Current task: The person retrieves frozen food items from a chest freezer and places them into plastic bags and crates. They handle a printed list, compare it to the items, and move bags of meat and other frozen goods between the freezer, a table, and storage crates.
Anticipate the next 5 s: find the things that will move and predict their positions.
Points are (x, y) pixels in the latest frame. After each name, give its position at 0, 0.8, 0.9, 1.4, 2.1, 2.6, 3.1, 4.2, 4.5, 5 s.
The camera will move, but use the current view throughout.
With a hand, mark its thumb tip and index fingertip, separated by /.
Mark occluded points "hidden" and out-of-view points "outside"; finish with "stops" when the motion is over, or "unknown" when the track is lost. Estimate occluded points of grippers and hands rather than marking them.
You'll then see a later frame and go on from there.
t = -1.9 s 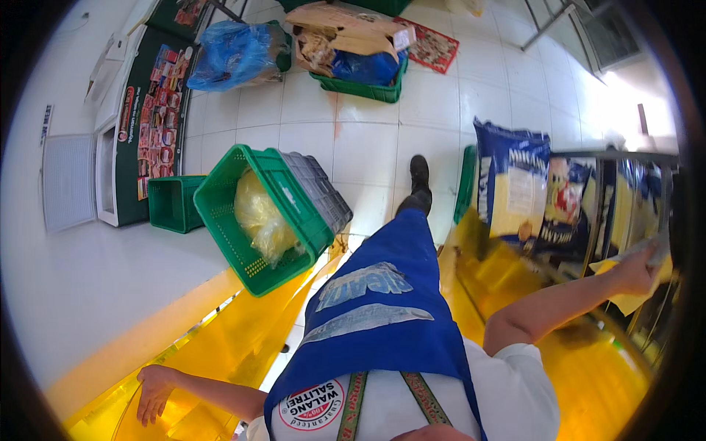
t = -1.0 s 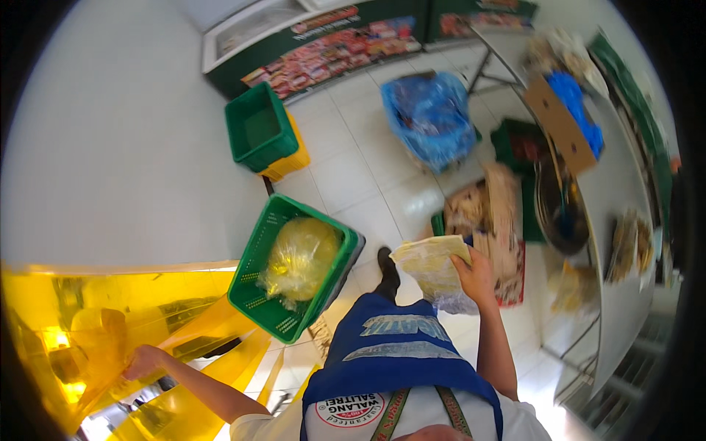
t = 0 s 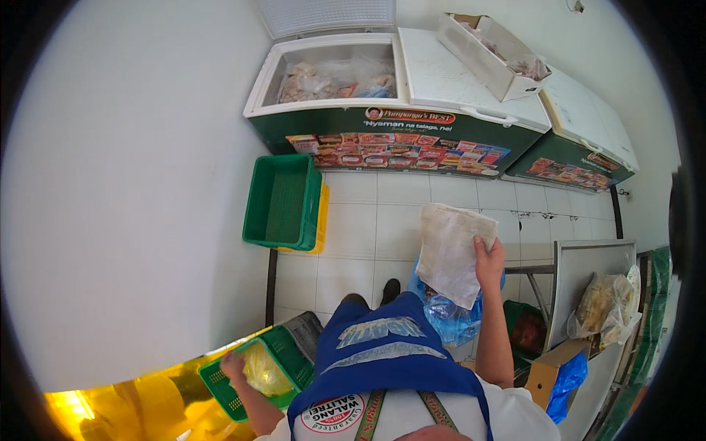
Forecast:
printed paper sheets: (453, 252) (449, 178) (446, 174) (400, 158) (376, 154) (372, 160) (376, 126) (369, 83) (373, 87) (374, 91)
clear and blue plastic bag of meat: (364, 79) (375, 85) (376, 91) (376, 93) (376, 98) (377, 96) (376, 100) (372, 94) (369, 84) (374, 100)
left hand: (236, 352)/(230, 349) (365, 89)/(370, 80) (376, 94)/(379, 83) (371, 106)/(376, 99) (378, 96)/(384, 93) (370, 92)/(378, 92) (378, 91)/(387, 93) (384, 101)/(392, 102) (374, 91)/(381, 88) (366, 106)/(373, 99)
right hand: (477, 238)/(478, 233) (474, 173)/(476, 183) (468, 167)/(472, 180) (429, 143)/(431, 163) (403, 143)/(403, 160) (392, 157)/(393, 171) (394, 120)/(395, 133) (388, 72)/(392, 80) (390, 75)/(395, 84) (393, 77)/(398, 87)

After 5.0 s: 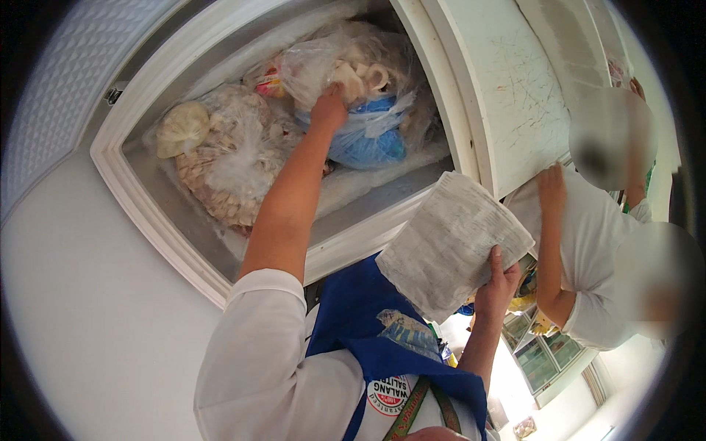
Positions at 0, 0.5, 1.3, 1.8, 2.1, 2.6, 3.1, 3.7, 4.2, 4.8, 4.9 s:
printed paper sheets: (452, 245) (474, 262) (474, 330) (474, 334) (477, 330) (483, 331) (487, 318) (468, 304) (427, 272) (414, 274) (413, 272)
clear and blue plastic bag of meat: (355, 97) (362, 102) (403, 125) (403, 125) (403, 125) (403, 125) (403, 125) (403, 125) (355, 110) (339, 108) (339, 104)
white chest freezer lid: (510, 94) (510, 94) (510, 94) (547, 65) (549, 85) (562, 79) hidden hidden hidden hidden hidden
left hand: (341, 107)/(341, 83) (349, 115)/(355, 88) (463, 136)/(477, 122) (515, 153)/(523, 139) (565, 147)/(561, 134) (591, 166)/(594, 155) unknown
right hand: (498, 248)/(494, 242) (511, 267)/(509, 258) (488, 342)/(488, 337) (480, 350)/(478, 344) (484, 347)/(481, 343) (491, 348)/(489, 344) (497, 336)/(497, 330) (486, 311)/(488, 304) (452, 284)/(456, 277) (440, 279)/(444, 275) (436, 280)/(441, 275)

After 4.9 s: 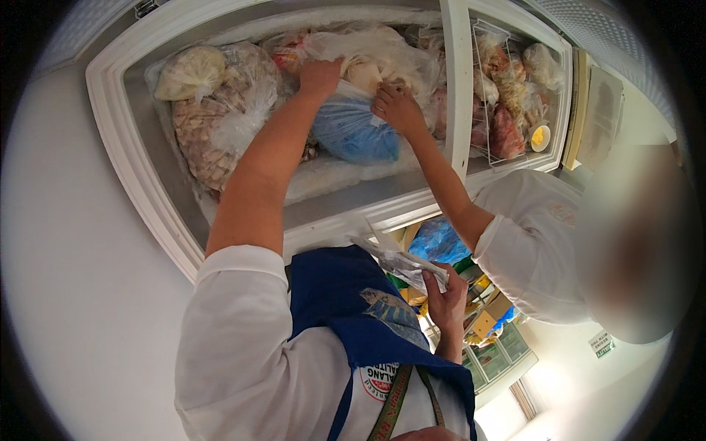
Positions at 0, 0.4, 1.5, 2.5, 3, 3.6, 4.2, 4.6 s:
printed paper sheets: (404, 262) (401, 261) (397, 255) (431, 289) (422, 297) (435, 300) (442, 299) (446, 300)
left hand: (329, 73)/(337, 59) (354, 36)/(371, 11) (287, 136)/(290, 119) (247, 220)/(235, 213) (228, 199)/(217, 187) (382, 234)/(374, 226) (462, 304)/(464, 291) (455, 306)/(467, 291)
right hand: (426, 271)/(428, 267) (424, 273)/(426, 268) (423, 277)/(423, 268) (448, 289)/(454, 286) (423, 298)/(426, 292) (428, 308)/(430, 301) (446, 299)/(444, 283) (447, 299)/(451, 288)

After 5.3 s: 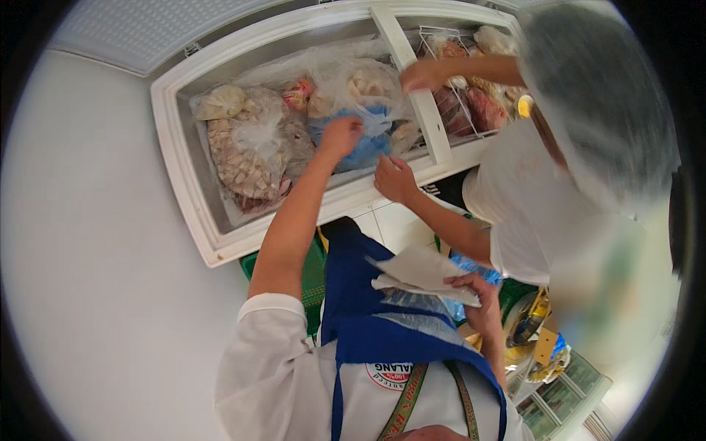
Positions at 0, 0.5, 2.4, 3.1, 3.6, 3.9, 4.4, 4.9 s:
printed paper sheets: (424, 273) (405, 263) (379, 223) (377, 221) (375, 222) (373, 219) (395, 217) (387, 218)
left hand: (364, 131)/(361, 125) (378, 144)/(376, 134) (370, 143)/(375, 140) (346, 114)/(352, 105) (351, 125)/(363, 117) (368, 141)/(379, 132) (384, 145)/(386, 135) (367, 151)/(367, 149)
right hand: (456, 297)/(456, 287) (435, 283)/(437, 278) (403, 231)/(404, 227) (402, 231)/(405, 228) (398, 233)/(402, 231) (400, 228)/(403, 226) (423, 222)/(428, 213) (420, 225)/(422, 219)

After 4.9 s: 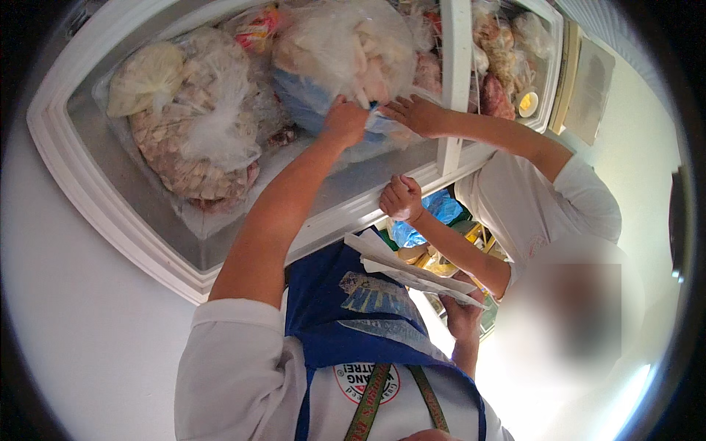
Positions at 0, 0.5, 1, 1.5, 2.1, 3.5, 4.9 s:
printed paper sheets: (408, 270) (415, 270) (404, 281) (380, 264) (308, 238) (312, 242) (364, 281)
left hand: (359, 128)/(357, 123) (357, 121)/(364, 106) (229, 205)/(219, 192) (224, 233)/(211, 231) (226, 236)/(216, 235) (221, 231)/(214, 231) (324, 315)/(301, 298)
right hand: (441, 291)/(443, 287) (438, 290)/(442, 288) (435, 294)/(437, 292) (406, 276)/(408, 267) (334, 223)/(331, 209) (344, 223)/(336, 207) (414, 254)/(397, 220)

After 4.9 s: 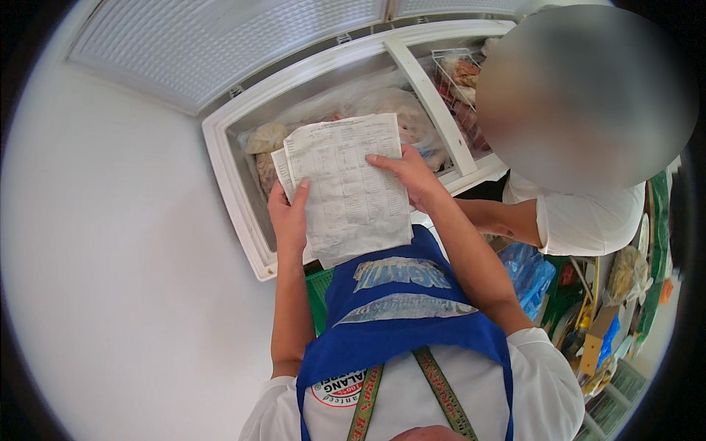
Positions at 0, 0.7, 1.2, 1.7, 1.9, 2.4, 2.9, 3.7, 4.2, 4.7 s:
printed paper sheets: (347, 187) (358, 139) (364, 139) (378, 139) (387, 137) (416, 148) (412, 150) (396, 168) (412, 177) (408, 181)
left hand: (305, 182)/(297, 173) (325, 128)/(319, 122) (330, 116)/(330, 111) (358, 115)/(359, 111) (368, 117)/(369, 114) (400, 126)/(400, 122) (399, 130)/(398, 124) (384, 133)/(382, 127) (413, 137)/(411, 131) (406, 145)/(400, 131)
right hand: (371, 156)/(369, 153) (393, 112)/(387, 114) (399, 110)/(393, 112) (387, 134)/(372, 111) (395, 136)/(379, 113) (416, 144)/(406, 119) (415, 147)/(410, 123) (393, 157)/(391, 135) (411, 167)/(413, 141) (431, 214)/(437, 181)

